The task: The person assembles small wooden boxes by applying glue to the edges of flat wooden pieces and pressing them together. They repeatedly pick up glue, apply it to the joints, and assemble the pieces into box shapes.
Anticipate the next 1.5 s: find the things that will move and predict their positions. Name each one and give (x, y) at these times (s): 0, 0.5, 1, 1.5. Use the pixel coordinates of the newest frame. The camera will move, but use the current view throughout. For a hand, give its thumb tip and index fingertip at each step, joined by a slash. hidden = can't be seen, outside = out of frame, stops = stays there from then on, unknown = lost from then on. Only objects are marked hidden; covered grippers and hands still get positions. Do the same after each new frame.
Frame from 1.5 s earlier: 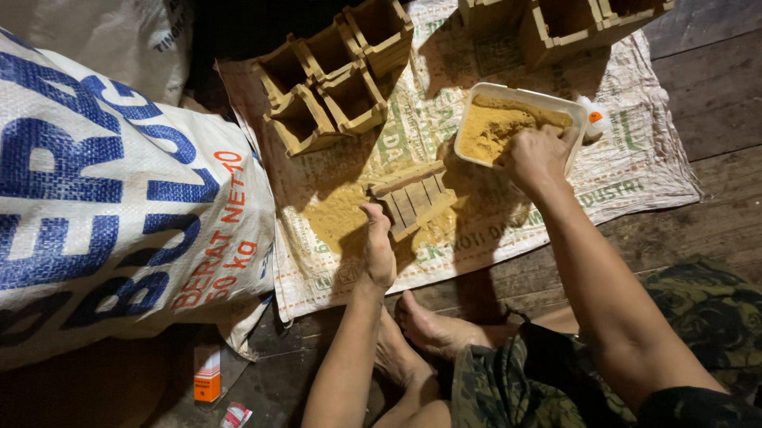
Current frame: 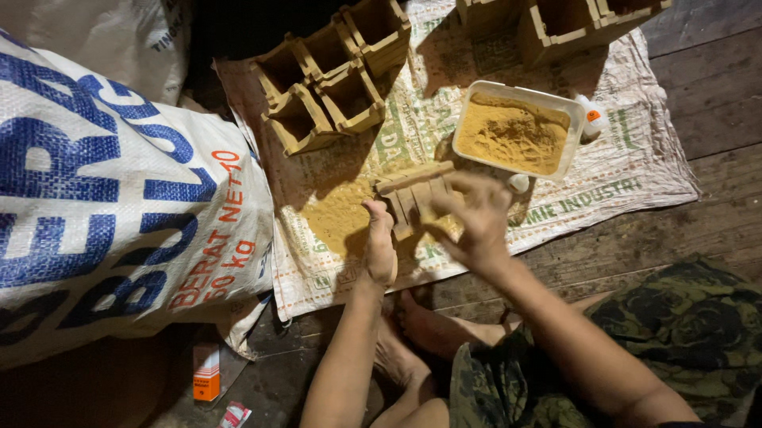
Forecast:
left hand: (362, 203)/(378, 194) (381, 181)/(396, 175) (371, 197)/(391, 191) (378, 195)/(396, 194)
right hand: (422, 218)/(431, 201) (405, 230)/(416, 178) (509, 150)/(504, 156) (425, 232)/(433, 230)

